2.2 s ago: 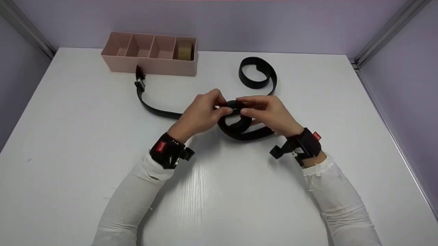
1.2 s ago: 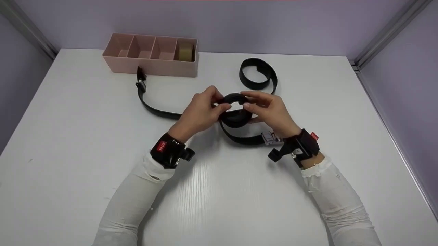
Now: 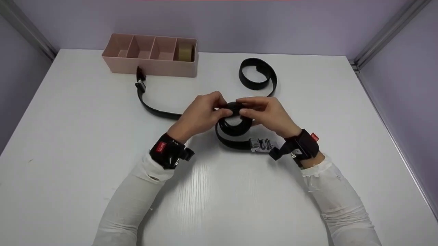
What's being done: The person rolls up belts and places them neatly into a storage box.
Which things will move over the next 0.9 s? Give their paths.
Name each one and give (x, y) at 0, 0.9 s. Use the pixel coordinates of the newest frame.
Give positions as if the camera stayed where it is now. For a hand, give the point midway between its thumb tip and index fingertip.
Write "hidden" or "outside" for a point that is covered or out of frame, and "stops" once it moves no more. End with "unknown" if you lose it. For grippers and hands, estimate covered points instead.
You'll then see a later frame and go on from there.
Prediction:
black belt with large silver buckle: (235, 127) (236, 118)
right hand: (239, 105) (244, 98)

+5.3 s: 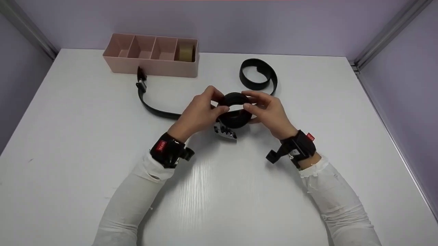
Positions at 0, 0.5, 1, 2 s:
black belt with large silver buckle: (235, 118) (235, 120) (237, 116) (229, 99)
left hand: (225, 103) (227, 105) (229, 100) (219, 90)

